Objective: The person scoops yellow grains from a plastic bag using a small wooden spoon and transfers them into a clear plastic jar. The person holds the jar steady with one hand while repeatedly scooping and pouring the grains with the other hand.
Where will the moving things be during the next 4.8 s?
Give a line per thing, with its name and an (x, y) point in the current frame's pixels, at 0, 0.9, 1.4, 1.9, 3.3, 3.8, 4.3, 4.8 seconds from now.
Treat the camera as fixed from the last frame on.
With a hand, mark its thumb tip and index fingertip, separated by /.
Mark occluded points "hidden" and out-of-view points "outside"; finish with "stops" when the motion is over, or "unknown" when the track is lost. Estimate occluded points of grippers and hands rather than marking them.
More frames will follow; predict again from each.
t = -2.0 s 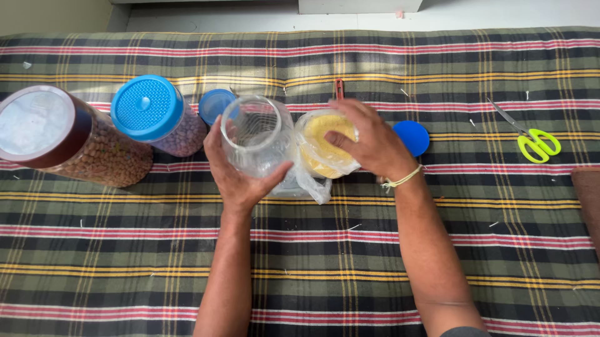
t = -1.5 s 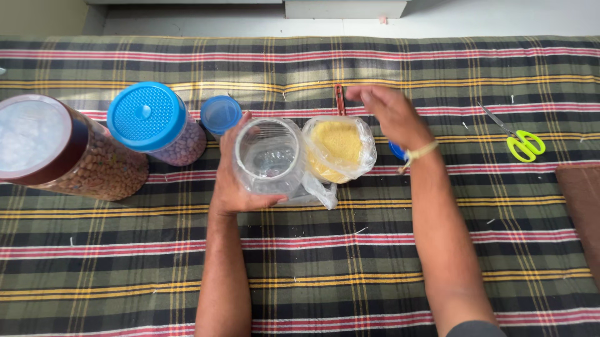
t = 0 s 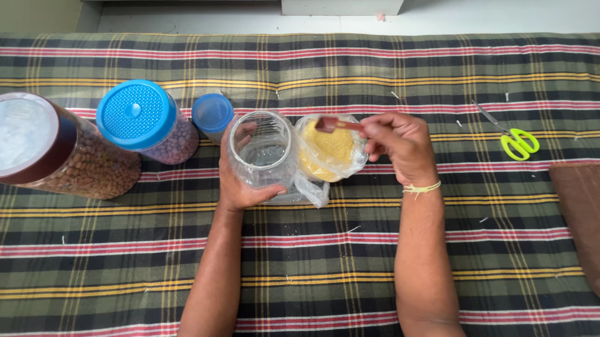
clear plastic jar: (263, 151) (276, 148) (276, 146) (284, 144) (274, 139) (276, 138) (285, 140) (284, 138)
small reddish-brown spoon: (343, 124) (333, 138) (356, 124) (350, 117) (327, 138) (351, 118) (344, 115) (310, 110)
left hand: (284, 190)/(237, 120) (295, 187)/(245, 117) (297, 185)/(246, 115) (302, 184)/(252, 117) (298, 181)/(241, 110) (299, 180)/(243, 110) (306, 181)/(251, 112) (304, 181)/(247, 110)
right hand: (370, 125)/(365, 120) (350, 135)/(349, 132) (379, 119)/(378, 119) (388, 118)/(385, 114) (339, 134)/(339, 132) (378, 112)/(377, 112) (383, 113)/(382, 110) (342, 121)/(352, 112)

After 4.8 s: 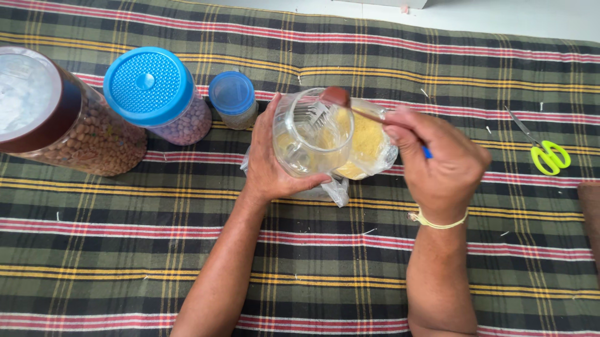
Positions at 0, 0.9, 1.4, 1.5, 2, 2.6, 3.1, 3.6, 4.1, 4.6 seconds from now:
clear plastic jar: (312, 132) (304, 132) (309, 132) (310, 132) (308, 127) (302, 114) (304, 118) (311, 121) (325, 122) (321, 120)
small reddish-brown spoon: (358, 108) (363, 123) (397, 107) (400, 102) (336, 120) (378, 124) (362, 119) (401, 98) (387, 95) (427, 80)
left hand: (328, 181)/(275, 97) (325, 178)/(267, 98) (329, 177)/(270, 96) (330, 176)/(272, 96) (328, 175)/(267, 95) (318, 162)/(257, 95) (317, 165)/(259, 98) (327, 169)/(271, 104) (335, 170)/(284, 100) (332, 169)/(279, 100)
right hand: (388, 122)/(401, 114) (381, 119)/(384, 116) (439, 103)/(442, 105) (448, 101)/(449, 103) (363, 140)/(375, 134) (404, 115)/(409, 112) (381, 109)/(384, 110) (446, 94)/(446, 96) (439, 99)/(440, 100) (480, 92)/(481, 93)

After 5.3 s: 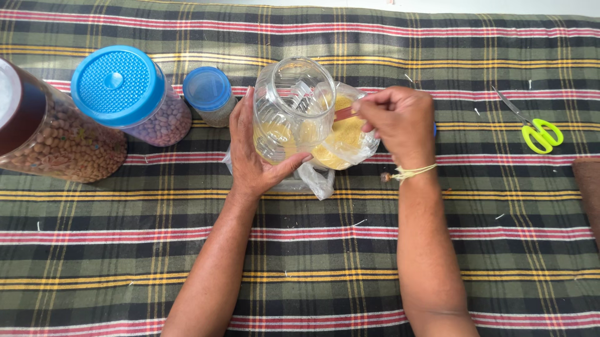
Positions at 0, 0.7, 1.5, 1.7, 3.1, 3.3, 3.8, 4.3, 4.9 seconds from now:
small reddish-brown spoon: (344, 113) (387, 67) (361, 109) (346, 119) (382, 78) (364, 102) (349, 111) (385, 73) (389, 77)
right hand: (357, 104)/(362, 105) (439, 67)/(444, 70) (387, 104)/(392, 104) (363, 112)/(367, 111) (423, 83)/(430, 84) (392, 93)/(396, 94) (368, 100)/(372, 101) (432, 76)/(434, 78) (432, 84)/(438, 87)

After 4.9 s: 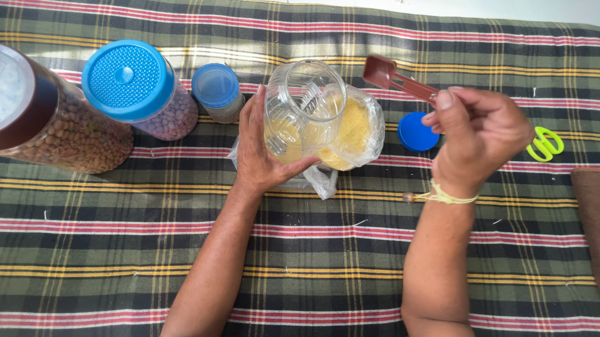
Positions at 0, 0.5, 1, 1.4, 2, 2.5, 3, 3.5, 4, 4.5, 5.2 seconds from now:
small reddish-brown spoon: (401, 81) (350, 116) (387, 92) (329, 103) (352, 114) (377, 100) (332, 103) (369, 112) (362, 113) (377, 78) (361, 110)
right hand: (444, 91)/(451, 94) (361, 109)/(367, 108) (429, 87)/(432, 89) (359, 119)/(367, 114) (366, 106)/(372, 105) (410, 92)/(414, 96) (363, 122)/(372, 119) (395, 101)/(402, 103) (385, 101)/(389, 104) (424, 90)/(429, 89) (381, 106)/(385, 104)

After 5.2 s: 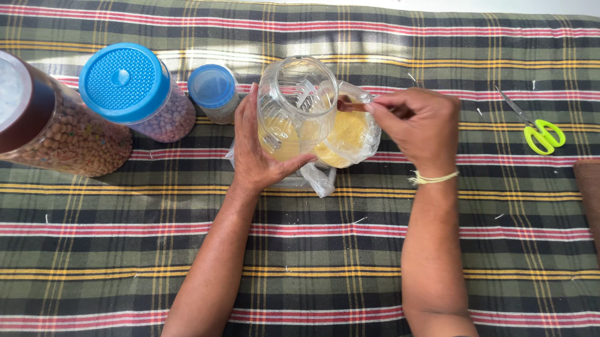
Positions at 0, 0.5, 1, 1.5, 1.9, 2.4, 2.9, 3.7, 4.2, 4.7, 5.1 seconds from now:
small reddish-brown spoon: (354, 106) (358, 104) (371, 68) (384, 84) (350, 119) (385, 89) (320, 88) (353, 109) (387, 65) (379, 91) (346, 116)
right hand: (374, 101)/(377, 99) (379, 93)/(385, 95) (419, 76)/(422, 78) (425, 82)/(431, 86) (364, 110)/(369, 111) (424, 80)/(427, 83) (351, 108)/(361, 105) (370, 99)/(376, 101) (433, 75)/(437, 77) (417, 86)/(425, 88) (357, 110)/(363, 109)

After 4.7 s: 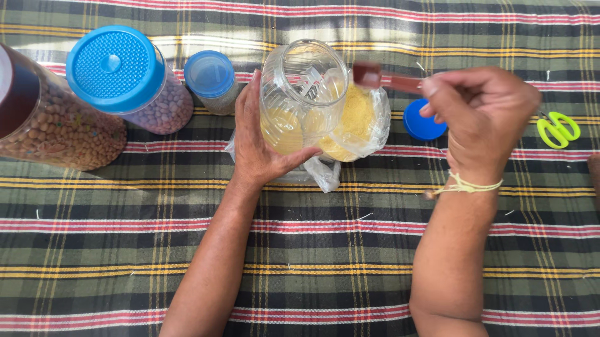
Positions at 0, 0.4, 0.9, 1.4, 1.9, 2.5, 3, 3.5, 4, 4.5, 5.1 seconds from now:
small reddish-brown spoon: (389, 81) (351, 107) (401, 65) (360, 58) (349, 104) (404, 60) (389, 64) (354, 105) (409, 55) (394, 64) (358, 103)
right hand: (430, 75)/(439, 76) (363, 101)/(369, 100) (451, 64)/(452, 66) (399, 82)/(407, 82) (358, 95)/(363, 95) (455, 63)/(455, 66) (432, 70)/(438, 76) (367, 96)/(372, 97) (461, 59)/(461, 63) (442, 70)/(446, 74) (377, 92)/(382, 93)

